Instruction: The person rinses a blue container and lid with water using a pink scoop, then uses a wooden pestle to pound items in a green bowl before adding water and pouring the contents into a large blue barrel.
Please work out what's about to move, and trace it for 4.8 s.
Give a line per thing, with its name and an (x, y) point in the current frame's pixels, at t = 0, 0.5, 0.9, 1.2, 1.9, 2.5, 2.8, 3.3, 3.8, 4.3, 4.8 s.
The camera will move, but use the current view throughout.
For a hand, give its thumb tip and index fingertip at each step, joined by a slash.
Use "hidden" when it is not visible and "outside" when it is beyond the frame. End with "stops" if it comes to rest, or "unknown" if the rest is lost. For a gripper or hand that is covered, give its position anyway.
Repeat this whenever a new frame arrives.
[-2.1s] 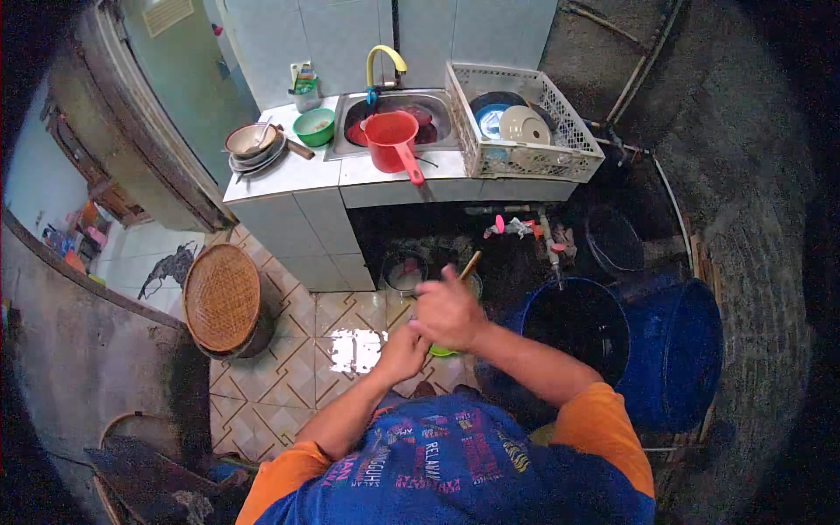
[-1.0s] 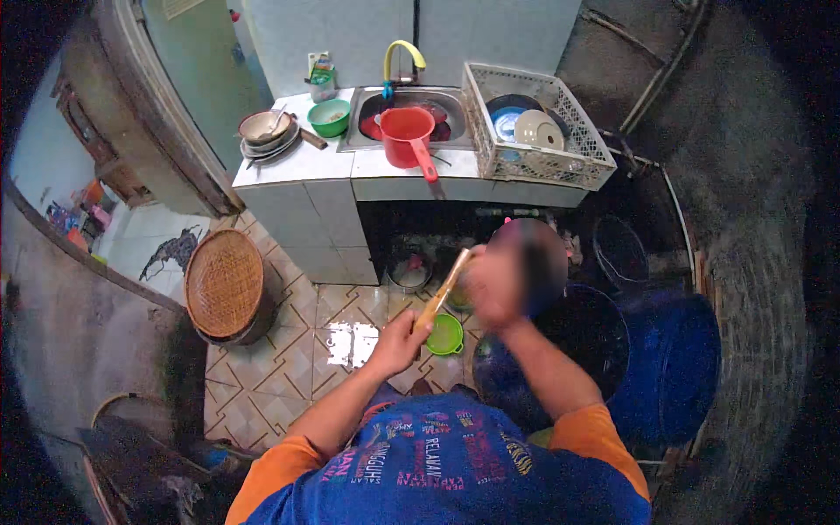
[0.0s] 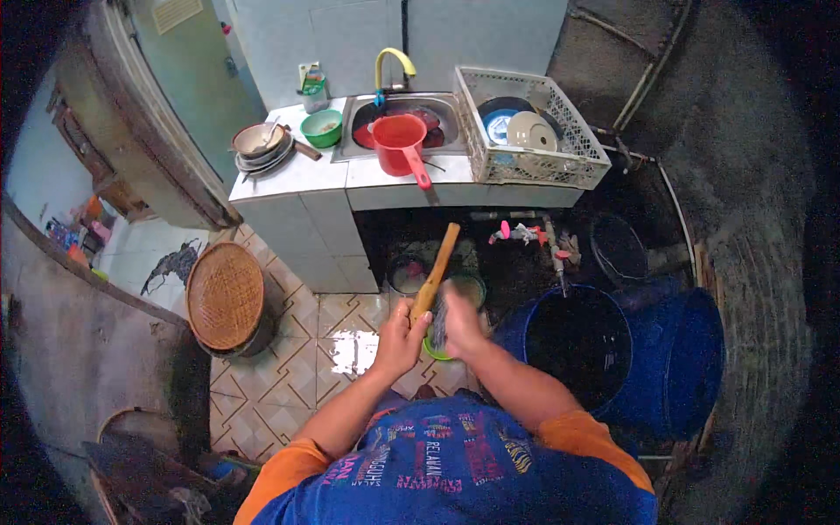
flat wooden spatula: (434, 276) (420, 297) (419, 314) (404, 278) (434, 314) (440, 300) (444, 292) (428, 309) (415, 287) (372, 321) (322, 300)
steel wool scourer: (440, 322) (441, 301) (452, 312) (508, 269) hidden hidden (405, 331) (479, 268) (421, 332) (407, 349) (383, 350)
left hand: (424, 314)/(419, 309) (431, 337)/(420, 308) (397, 322)/(396, 305) (381, 308)/(371, 305) (424, 333)/(411, 335) (425, 337)/(429, 345) (423, 347)/(426, 354) (417, 348)/(423, 356) (422, 337)/(426, 343) (374, 295)/(385, 294) (277, 261)/(295, 261)
right hand: (447, 280)/(431, 294) (433, 315)/(439, 302) (447, 326)/(455, 310) (487, 283)/(500, 274) (438, 288)/(448, 284) (413, 323)/(409, 305) (413, 329)/(414, 317) (480, 233)/(468, 253) (415, 291)/(409, 301) (388, 343)/(395, 332) (363, 325)/(365, 338)

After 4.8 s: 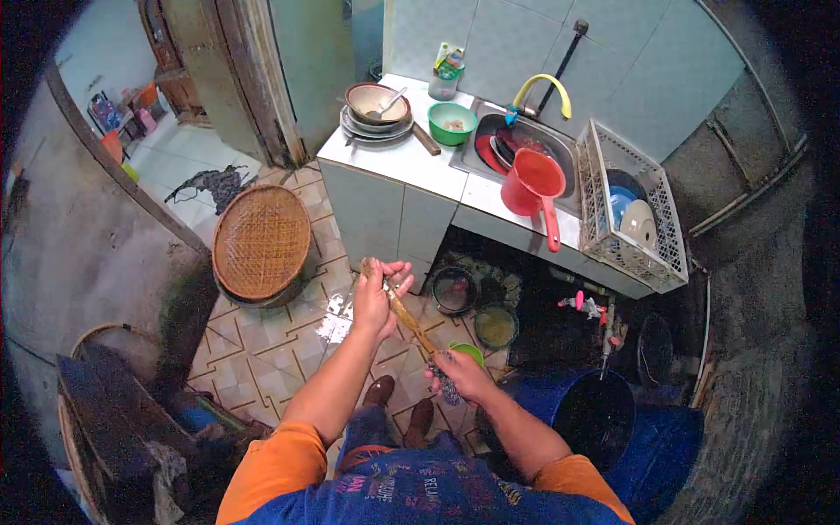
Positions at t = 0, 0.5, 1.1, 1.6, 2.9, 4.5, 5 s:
flat wooden spatula: (409, 322) (471, 203) (470, 187) stops
steel wool scourer: (446, 386) (461, 254) (455, 331) (432, 427) (428, 391) (451, 421) (458, 357)
lime green two-handled bowl: (463, 358) (463, 358) (463, 358) (463, 358) (451, 367) (447, 342) (449, 325)
left hand: (370, 258)/(389, 264) (358, 329)/(374, 333) (342, 372)/(355, 380) (359, 428)/(353, 430) (342, 424)/(339, 421) (423, 354)/(398, 321) (429, 344)/(387, 287)
right hand: (435, 356)/(429, 366) (474, 222)/(465, 233) (472, 305)/(460, 315) (434, 414)/(440, 412) (438, 381)/(433, 382) (444, 390)/(434, 400) (466, 341)/(456, 343)

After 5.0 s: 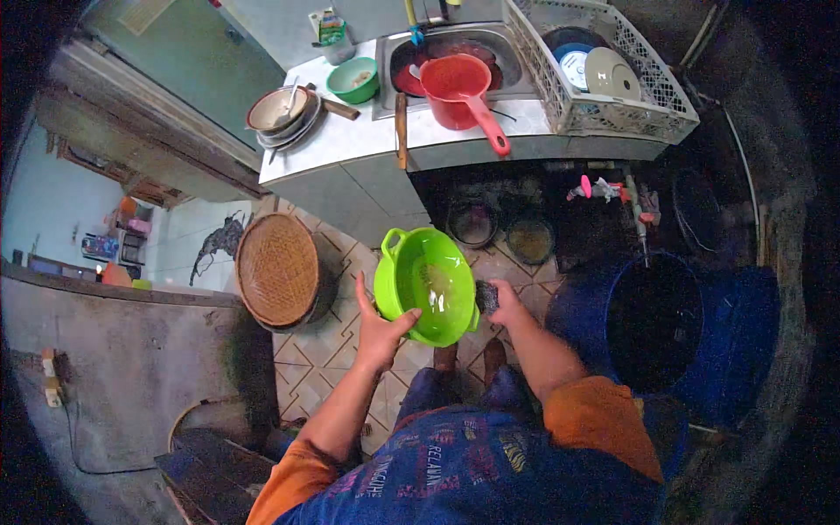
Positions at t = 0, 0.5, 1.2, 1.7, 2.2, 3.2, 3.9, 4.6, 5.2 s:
steel wool scourer: (486, 298) (466, 256) (425, 177) (371, 133) stops
lime green two-handled bowl: (427, 286) (414, 269) (385, 284) (362, 296) (411, 276) (467, 254) (424, 263) (405, 302) (414, 305)
left hand: (418, 312)/(360, 273) (413, 298)/(346, 263) (382, 308)/(332, 288) (369, 323)/(315, 299) (413, 310)/(339, 268) (470, 299)/(388, 250) (395, 288)/(363, 271) (376, 332)/(352, 310) (386, 337)/(366, 306)
right hand: (488, 277)/(479, 284) (463, 258)/(454, 256) (428, 189)/(433, 165) (398, 193)/(400, 184) (466, 261)/(455, 264) (484, 251)/(470, 250) (516, 246)/(508, 249) (522, 225)/(513, 232) (489, 246)/(484, 248)

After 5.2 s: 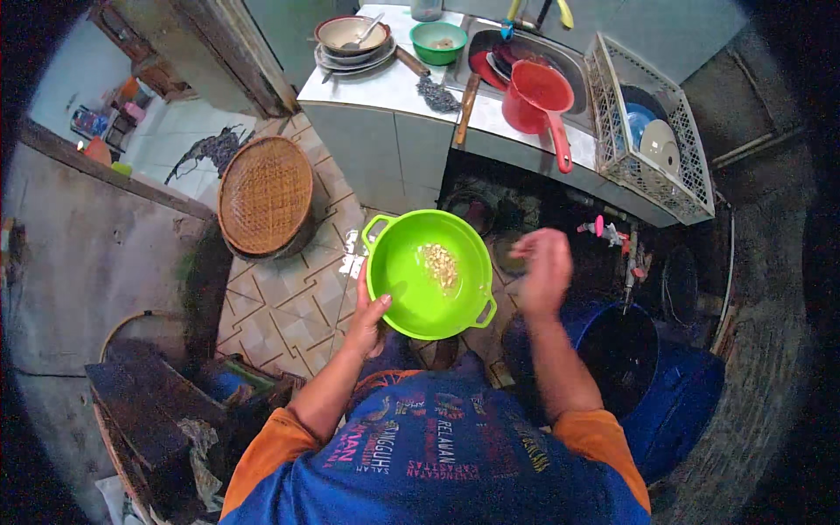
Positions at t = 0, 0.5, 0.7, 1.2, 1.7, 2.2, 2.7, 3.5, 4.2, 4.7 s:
lime green two-handled bowl: (429, 274) (424, 279) (423, 280) (433, 284) (464, 294) (502, 294) (508, 263) (492, 266) (440, 277) (445, 282)
pinkish-red water scoop: (537, 100) (537, 100) (545, 100) (623, 304) (594, 366) (621, 336) (570, 292) (541, 241) (528, 112) (526, 100)
left hand: (391, 298)/(371, 261) (388, 299)/(371, 266) (384, 296)/(375, 268) (392, 287)/(401, 276) (426, 295)/(432, 287) (471, 298)/(465, 273) (490, 272)/(474, 248) (464, 281)/(451, 259) (407, 297)/(400, 270) (405, 297)/(403, 270)
right hand: (521, 244)/(515, 244) (575, 162)/(585, 168) (561, 131)/(549, 138) (598, 350)/(589, 347) (572, 371)/(572, 374) (610, 385)/(610, 381) (579, 348)/(582, 336) (558, 312)/(563, 297) (546, 151)/(536, 148) (565, 229)/(546, 229)

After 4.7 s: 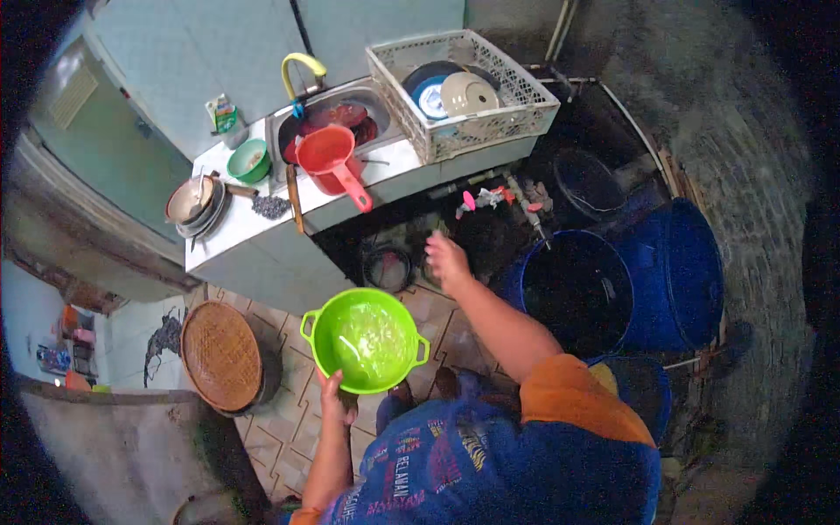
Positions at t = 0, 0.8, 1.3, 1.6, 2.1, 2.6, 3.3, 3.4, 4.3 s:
lime green two-handled bowl: (365, 341) (417, 322) (413, 313) (410, 299) (402, 285) (400, 284) (396, 281) (396, 280) (398, 274)
left hand: (339, 372)/(330, 353) (392, 351)/(365, 319) (394, 340)/(357, 311) (397, 325)/(353, 298) (394, 309)/(346, 286) unknown
right hand: (433, 230)/(424, 242) (464, 309)/(468, 307) (457, 287)/(452, 290) (441, 278)/(426, 284) (418, 277)/(402, 282) stops

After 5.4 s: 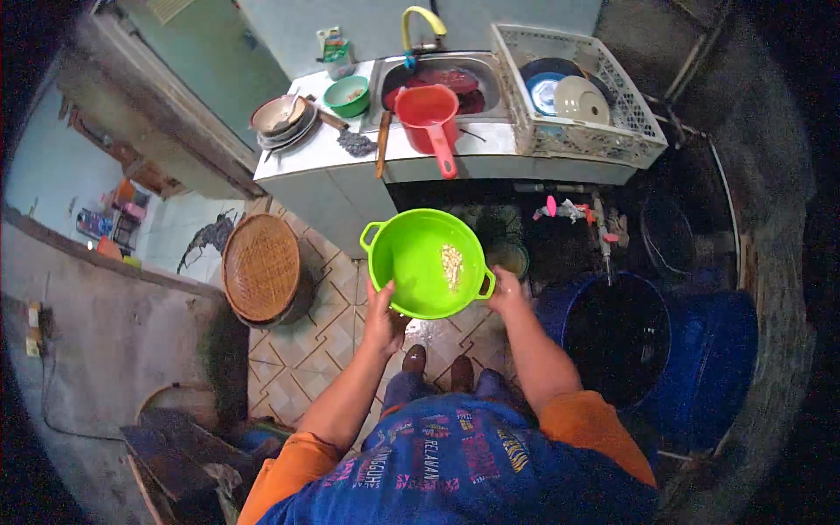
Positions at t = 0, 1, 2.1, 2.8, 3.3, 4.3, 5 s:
lime green two-handled bowl: (427, 264) (387, 287) (504, 379) (568, 472) (555, 486) (533, 464) (575, 452)
left hand: (393, 285)/(381, 267) (360, 303)/(349, 279) (463, 360)/(477, 341) (567, 462)/(574, 430) (458, 365)/(452, 344) (402, 366)/(397, 346) (549, 424)/(553, 415)
right hand: (493, 263)/(481, 262) (400, 268)/(402, 273) (579, 475)/(579, 474) (558, 497)/(559, 490) (552, 511)/(546, 511) (536, 481)/(534, 484) (525, 491)/(543, 494)

